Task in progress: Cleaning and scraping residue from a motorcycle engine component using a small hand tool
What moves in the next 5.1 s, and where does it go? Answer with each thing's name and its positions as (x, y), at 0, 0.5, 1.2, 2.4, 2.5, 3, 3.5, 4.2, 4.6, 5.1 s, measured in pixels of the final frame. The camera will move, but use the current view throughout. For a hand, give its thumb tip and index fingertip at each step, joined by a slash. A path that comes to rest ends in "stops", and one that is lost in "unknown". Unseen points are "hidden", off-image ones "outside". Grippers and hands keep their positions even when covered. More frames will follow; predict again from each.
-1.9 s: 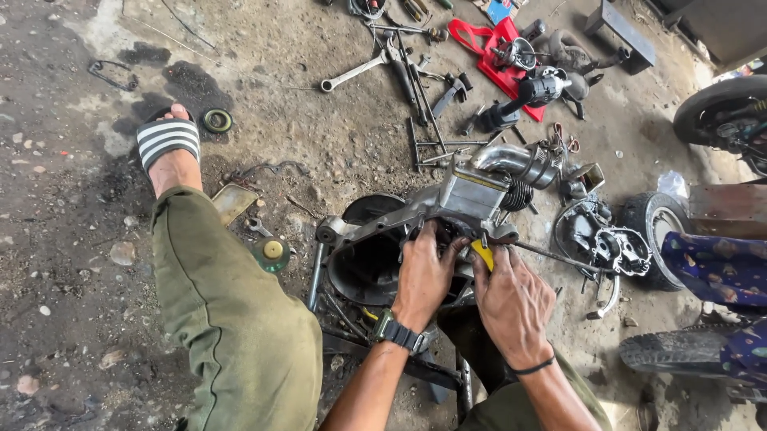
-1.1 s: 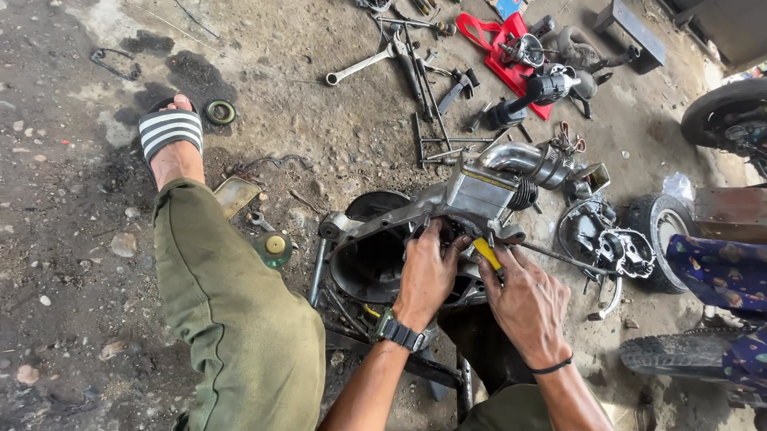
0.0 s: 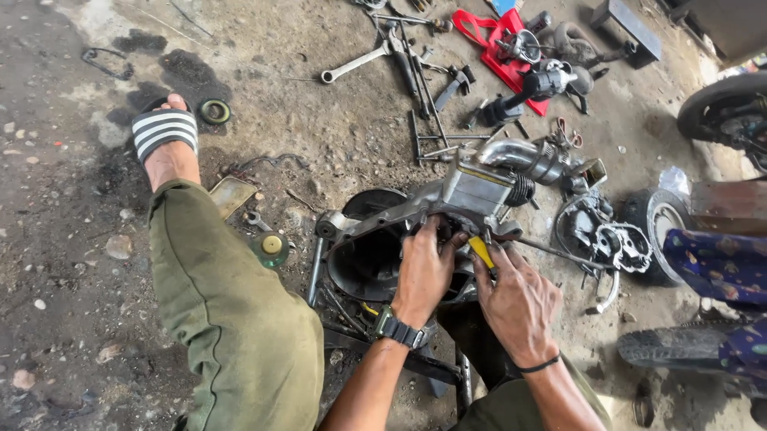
yellow utility knife: (481, 251) (475, 252) (482, 260) (490, 259) (488, 256) (470, 245) stops
left hand: (463, 239)/(444, 224) (466, 236)/(449, 237) (462, 241)/(430, 210) (473, 271)/(464, 247) (449, 259)/(443, 237) (448, 245)/(438, 232) (447, 225)/(437, 228) stops
right hand: (476, 258)/(494, 248) (473, 258)/(482, 246) (480, 269)/(490, 260) (491, 273)/(501, 261) (490, 271)/(499, 271) (469, 253)/(478, 247) (470, 248)/(479, 233) stops

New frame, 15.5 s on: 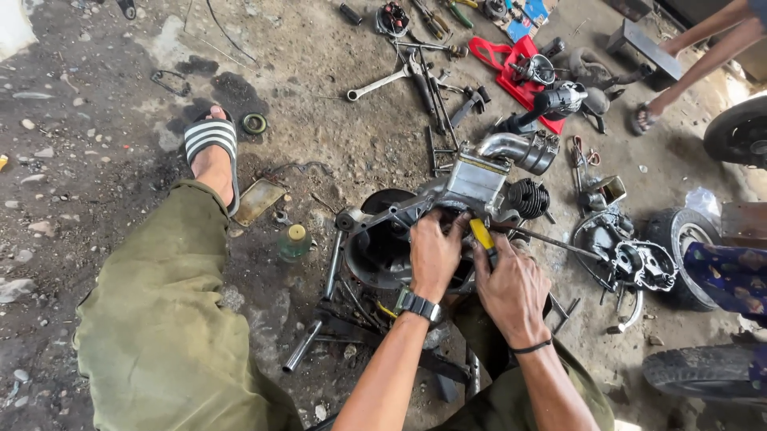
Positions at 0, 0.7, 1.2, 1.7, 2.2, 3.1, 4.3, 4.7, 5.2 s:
right hand: (482, 241)/(491, 240) (487, 242)/(500, 256) (483, 240)/(496, 251) (482, 237)/(494, 244) (480, 234)/(493, 234) stops

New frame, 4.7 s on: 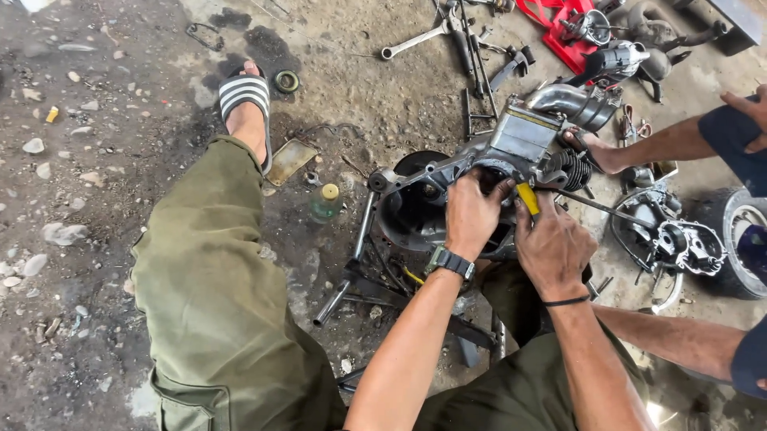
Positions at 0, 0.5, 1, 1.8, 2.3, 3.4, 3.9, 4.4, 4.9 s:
yellow utility knife: (529, 199) (527, 197) (528, 198) (526, 198) (575, 231) (534, 210) (526, 210) stops
left hand: (512, 183)/(500, 187) (512, 181)/(501, 187) (513, 182)/(501, 186) (511, 179)/(502, 186) (494, 228)/(478, 187) (516, 196)/(499, 188) (511, 191)/(494, 197) stops
right hand: (523, 204)/(535, 204) (523, 200)/(538, 202) (524, 200)/(539, 203) (524, 204)/(538, 202) (569, 239)/(571, 240) (536, 225)/(542, 203) (530, 219)/(536, 193) stops

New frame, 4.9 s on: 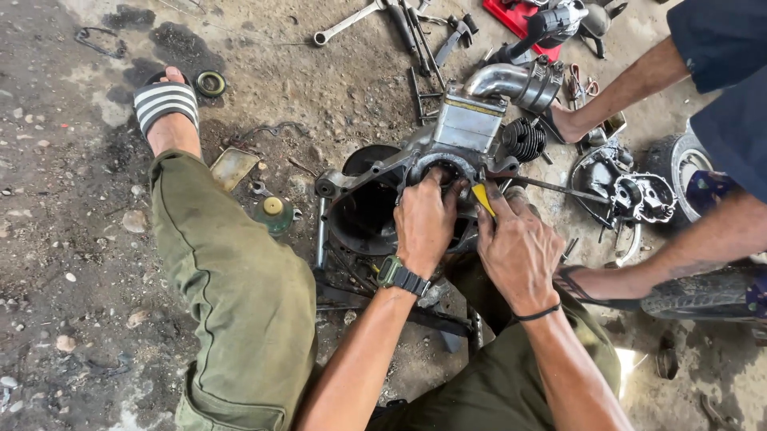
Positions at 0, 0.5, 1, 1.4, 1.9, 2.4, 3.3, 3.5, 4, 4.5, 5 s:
yellow utility knife: (483, 199) (481, 196) (485, 198) (486, 198) (498, 200) (498, 202) (492, 196) (488, 195) (484, 202) (491, 196) (489, 210)
left hand: (462, 182)/(450, 185) (466, 180)/(454, 183) (471, 180)/(453, 186) (467, 180)/(447, 187) (463, 185)/(454, 184) (457, 194)/(451, 185) (452, 194)/(453, 190) (453, 190)/(453, 189) (455, 189)/(455, 188) (458, 191)/(452, 190) (452, 192)/(455, 185)
right hand: (484, 207)/(493, 183) (482, 208)/(485, 181) (488, 209)/(490, 184) (492, 205)/(492, 178) (499, 206)/(506, 197) (498, 206)/(504, 191) (488, 194)/(497, 201) (487, 195)/(491, 199) (481, 202)/(486, 215) (488, 199)/(494, 211) (487, 216)/(500, 216)

